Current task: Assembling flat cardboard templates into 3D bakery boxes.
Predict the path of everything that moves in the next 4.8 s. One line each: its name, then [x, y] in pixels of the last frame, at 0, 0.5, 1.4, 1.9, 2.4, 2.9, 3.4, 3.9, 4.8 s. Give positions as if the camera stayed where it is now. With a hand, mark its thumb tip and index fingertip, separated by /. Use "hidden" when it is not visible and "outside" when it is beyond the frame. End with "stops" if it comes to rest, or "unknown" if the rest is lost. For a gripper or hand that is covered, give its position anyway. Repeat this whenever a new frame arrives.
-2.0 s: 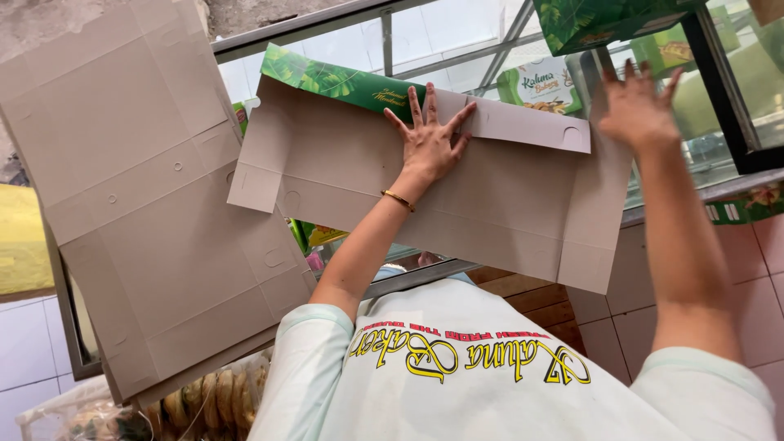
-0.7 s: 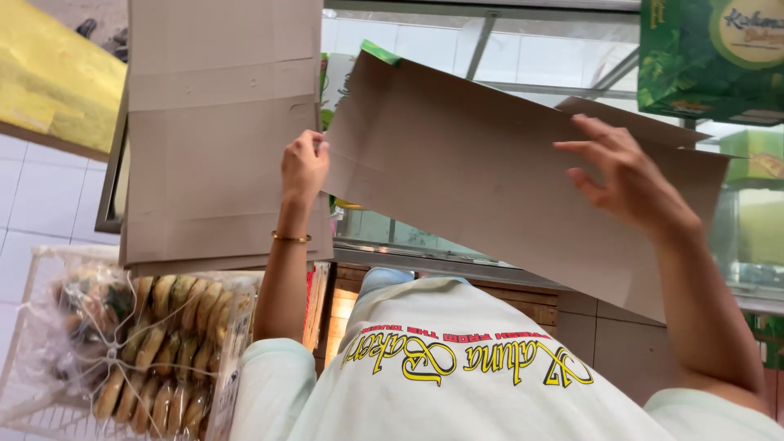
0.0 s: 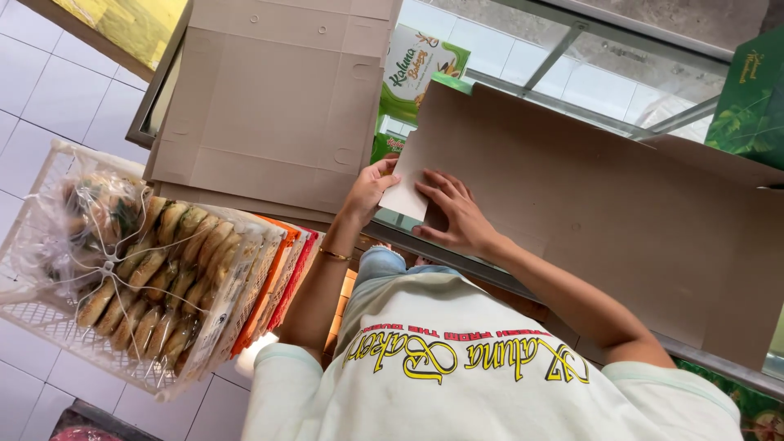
green cardboard bakery box template: [588, 214] [571, 225] [576, 210] [554, 194] [549, 191] [547, 188] [548, 189] [548, 187] [545, 170]
left hand: [401, 175]/[407, 162] [384, 168]/[403, 173] [388, 166]/[380, 156] [446, 178]/[438, 142] [453, 183]/[434, 141] [457, 180]/[433, 137] [455, 182]/[433, 141] [458, 182]/[434, 141] [525, 184]/[503, 179]
right hand: [417, 234]/[420, 183] [425, 196]/[420, 178] [477, 240]/[464, 208] [457, 192]/[460, 137] [461, 190]/[473, 152] [480, 242]/[496, 194] [486, 259]/[499, 238] [520, 223]/[529, 199] [512, 271]/[566, 207]

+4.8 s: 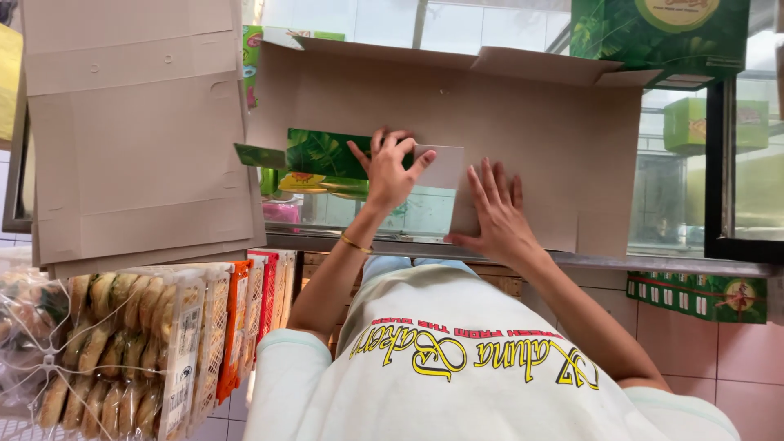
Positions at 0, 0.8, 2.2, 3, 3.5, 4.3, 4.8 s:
green cardboard bakery box template: [447, 135] [421, 137] [445, 130] [443, 111] [438, 103] [437, 95] [438, 95]
left hand: [434, 154]/[416, 155] [462, 196]/[449, 139] [484, 218]/[489, 176] [422, 214]/[393, 195] [397, 225]/[393, 227] [407, 225]/[409, 230] [405, 217]/[408, 222]
right hand: [448, 241]/[474, 165] [482, 206]/[505, 172] [545, 243]/[576, 203] [437, 281]/[445, 262] [423, 250]/[432, 232] [421, 239]/[423, 231] [422, 235]/[418, 224]

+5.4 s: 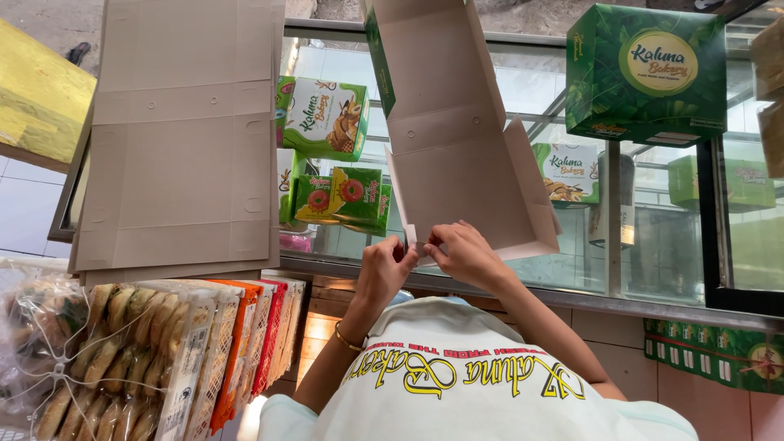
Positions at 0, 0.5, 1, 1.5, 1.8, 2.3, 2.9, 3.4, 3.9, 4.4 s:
green cardboard bakery box template: [451, 135] [448, 135] [447, 130] [428, 130] [419, 127] [422, 133] [419, 133] [424, 135] stops
left hand: [415, 246]/[400, 257] [420, 243]/[410, 252] [421, 235]/[411, 242] [365, 215]/[356, 212] [454, 262]/[451, 230] [469, 253]/[465, 251] [453, 247]/[450, 235] [462, 261]/[460, 240] [460, 265]/[465, 240] [452, 262]/[459, 239]
right hand: [426, 249]/[433, 246] [439, 243]/[437, 246] [431, 249]/[428, 243] [512, 217]/[528, 199] [475, 210]/[484, 225] [478, 216]/[492, 201] [468, 247]/[466, 251] [471, 249]/[465, 259] [467, 251]/[463, 262] [476, 252]/[473, 257]

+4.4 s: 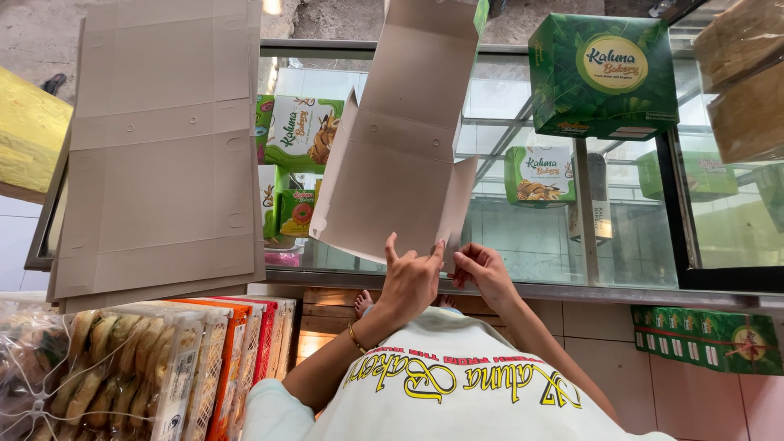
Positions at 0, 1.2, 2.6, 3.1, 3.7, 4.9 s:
green cardboard bakery box template: [402, 145] [401, 148] [405, 160] [403, 169] [411, 164] [412, 170]
left hand: [437, 265]/[442, 241] [446, 270]/[435, 266] [455, 187]/[463, 158] [457, 202]/[463, 173] [459, 209]/[460, 179] [470, 231]/[469, 198]
right hand: [460, 254]/[458, 259] [459, 214]/[477, 185] [473, 178]/[473, 183] [482, 186]/[475, 189] [484, 193]/[476, 191] [482, 203]/[478, 210]

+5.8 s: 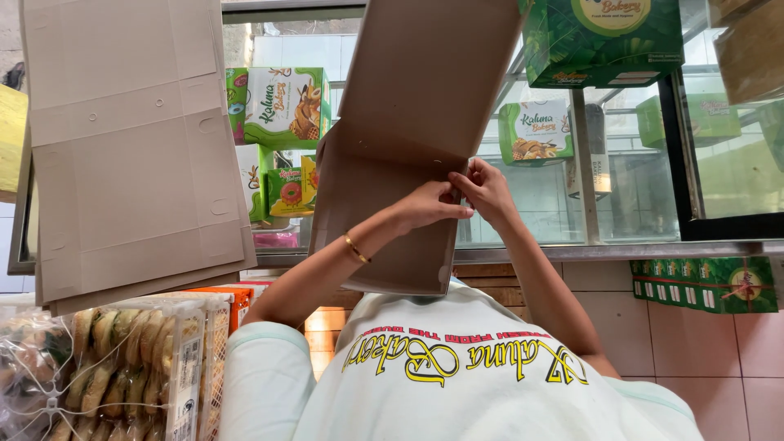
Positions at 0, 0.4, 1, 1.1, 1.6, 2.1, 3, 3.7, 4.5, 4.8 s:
green cardboard bakery box template: [404, 149] [415, 156] [478, 156] [488, 159] [488, 158] [467, 158] stops
left hand: [469, 213]/[463, 206] [353, 161]/[291, 106] [418, 194]/[394, 139] [432, 197]/[412, 141] [404, 198]/[400, 165] [380, 169]/[375, 186] [388, 164]/[393, 172] [386, 154]/[366, 168] [383, 154]/[377, 167] [381, 154]/[376, 166]
right hand: [454, 173]/[461, 179] [474, 185]/[474, 164] [463, 170]/[479, 174] [430, 152]/[447, 147] [441, 132]/[446, 129] [400, 191]/[409, 181] [386, 190]/[393, 179] [399, 159]/[387, 166] [400, 167]/[393, 172] [402, 170]/[395, 175]

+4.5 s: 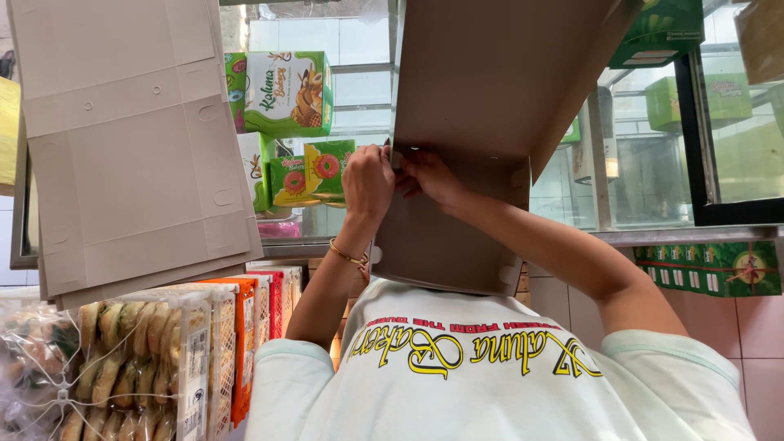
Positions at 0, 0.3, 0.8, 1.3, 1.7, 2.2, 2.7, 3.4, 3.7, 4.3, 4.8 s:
green cardboard bakery box template: [466, 147] [467, 146] [469, 148] [468, 145] [470, 147] [470, 146] [462, 146] [479, 107] [485, 98] [509, 156] [509, 194]
left hand: [386, 147]/[380, 160] [385, 147]/[379, 159] [393, 159]/[381, 161] [390, 147]/[386, 159] [391, 147]/[387, 157] [392, 156]/[382, 155] [425, 53]/outside [441, 59]/outside [424, 91]/[400, 33] [392, 140]/[389, 129] [414, 198]/[415, 186]
right hand: [403, 160]/[397, 165] [406, 163]/[399, 169] [407, 167]/[399, 169] [402, 154]/[393, 154] [402, 162]/[399, 152] [406, 162]/[397, 154] [400, 171]/[393, 163] [421, 5]/outside outside [423, 169]/[434, 152] [430, 212]/[434, 210]

